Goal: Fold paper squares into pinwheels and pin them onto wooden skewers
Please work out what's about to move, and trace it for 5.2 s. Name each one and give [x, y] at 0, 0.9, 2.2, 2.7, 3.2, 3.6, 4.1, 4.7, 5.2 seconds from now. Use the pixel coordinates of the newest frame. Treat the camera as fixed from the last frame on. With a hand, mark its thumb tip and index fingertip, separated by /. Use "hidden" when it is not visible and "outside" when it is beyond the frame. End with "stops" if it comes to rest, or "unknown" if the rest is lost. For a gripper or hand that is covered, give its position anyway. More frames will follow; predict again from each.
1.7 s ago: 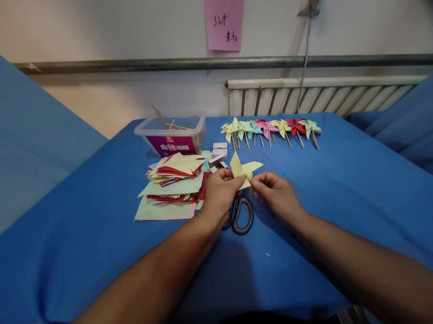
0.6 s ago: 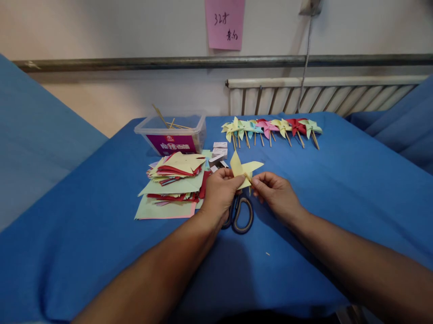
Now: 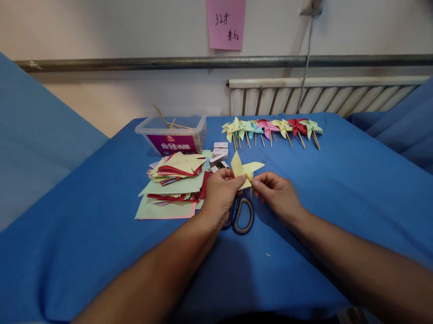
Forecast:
left hand: [249, 177]/[241, 176] [249, 177]/[240, 176] [253, 176]/[242, 174] [250, 174]/[241, 172] [252, 173]/[242, 170] [251, 170]/[242, 166] [248, 170]/[243, 165] [247, 170]/[240, 165] [249, 169]/[244, 167]

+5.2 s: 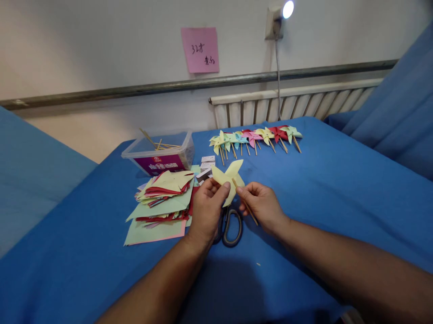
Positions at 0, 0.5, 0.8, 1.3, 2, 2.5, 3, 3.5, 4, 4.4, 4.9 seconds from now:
yellow paper pinwheel on a wooden skewer: [229, 182] [230, 178] [234, 180] [230, 181] [231, 187] [238, 193] stops
left hand: [232, 184]/[229, 182] [223, 182]/[228, 182] [220, 179]/[221, 178] [228, 182]/[227, 182] [232, 185]/[231, 182] [241, 194]/[241, 189] [241, 194]/[239, 190] [238, 192]/[237, 188] stops
right hand: [235, 187]/[242, 197] [237, 189]/[242, 192] [237, 189]/[239, 190] [235, 192]/[234, 193] [243, 185]/[240, 181] [243, 187]/[240, 183] [247, 179]/[244, 178] [253, 172]/[243, 173] [253, 172]/[243, 177] [244, 187]/[237, 179] [242, 187]/[239, 184]

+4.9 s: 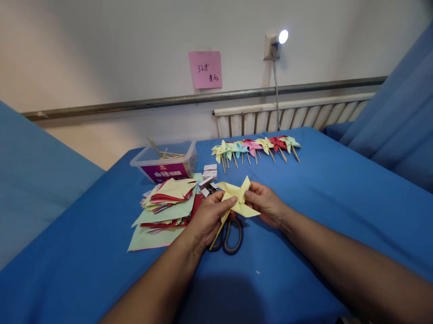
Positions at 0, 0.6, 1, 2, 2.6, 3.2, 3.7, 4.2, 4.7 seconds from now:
yellow paper pinwheel on a wooden skewer: [237, 199] [237, 198] [240, 200] [236, 198] [231, 193] [234, 194] [234, 194] [232, 192] [237, 197]
left hand: [240, 199]/[239, 196] [238, 197]/[238, 196] [241, 200]/[241, 200] [241, 198]/[237, 198] [231, 193]/[228, 191] [234, 194]/[230, 192] [234, 194]/[232, 192] [231, 192]/[230, 192] [239, 197]/[234, 201]
right hand: [243, 195]/[240, 192] [245, 189]/[247, 193] [252, 183]/[244, 184] [242, 197]/[236, 188] [234, 207]/[239, 196] [234, 206]/[239, 190] [238, 200]/[240, 192] [238, 202]/[242, 190] [240, 197]/[241, 195]

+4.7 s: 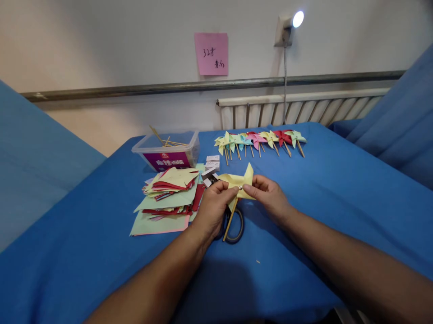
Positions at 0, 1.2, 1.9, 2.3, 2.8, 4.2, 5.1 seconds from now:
yellow paper pinwheel on a wooden skewer: [239, 188] [241, 188] [242, 186] [246, 180] [244, 184] [241, 187] [240, 190]
left hand: [241, 188]/[236, 191] [242, 187]/[237, 189] [239, 183]/[239, 186] [240, 188]/[235, 176] [240, 189]/[243, 186] [237, 183]/[235, 184] [244, 190]/[240, 187]
right hand: [243, 188]/[243, 186] [244, 191]/[239, 186] [247, 187]/[240, 183] [249, 180]/[244, 176] [245, 184]/[239, 179] [245, 189]/[238, 183] [243, 191]/[237, 187]

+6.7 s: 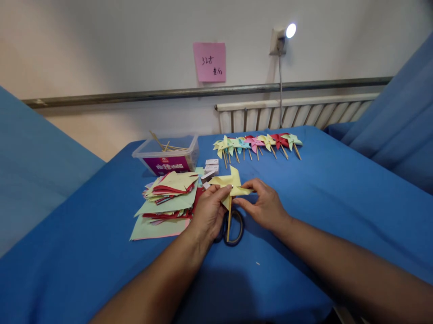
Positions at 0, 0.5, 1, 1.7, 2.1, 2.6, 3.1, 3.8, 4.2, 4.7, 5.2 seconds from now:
left hand: [233, 186]/[229, 187] [235, 187]/[231, 188] [238, 188]/[238, 185] [237, 189]/[237, 185] [237, 188]/[237, 184] [237, 185]/[237, 178] stops
right hand: [235, 200]/[240, 191] [239, 194]/[243, 194] [242, 193]/[244, 193] [244, 192]/[243, 190] [245, 191]/[243, 191] [249, 185]/[246, 183] [244, 188]/[243, 182] [248, 181]/[247, 184] stops

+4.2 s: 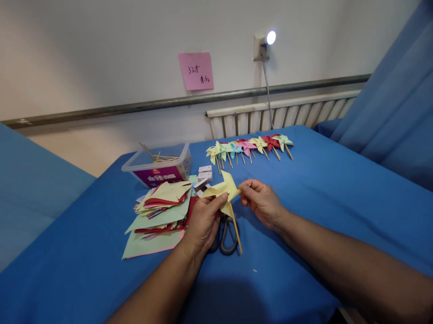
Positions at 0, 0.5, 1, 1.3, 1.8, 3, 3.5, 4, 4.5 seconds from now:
yellow paper pinwheel on a wooden skewer: [227, 192] [226, 191] [225, 191] [224, 191] [224, 190] [227, 193] [236, 203] stops
left hand: [230, 194]/[230, 188] [229, 193]/[230, 186] [227, 193]/[228, 187] [227, 192]/[228, 187] [225, 193]/[227, 187] [229, 194]/[229, 186] [241, 206]/[241, 199] [240, 213]/[240, 201] [241, 207]/[242, 198]
right hand: [241, 187]/[241, 189] [241, 185]/[239, 189] [241, 185]/[239, 188] [242, 186]/[241, 189] [248, 180]/[240, 187] [240, 193]/[238, 190] [237, 204]/[231, 199] stops

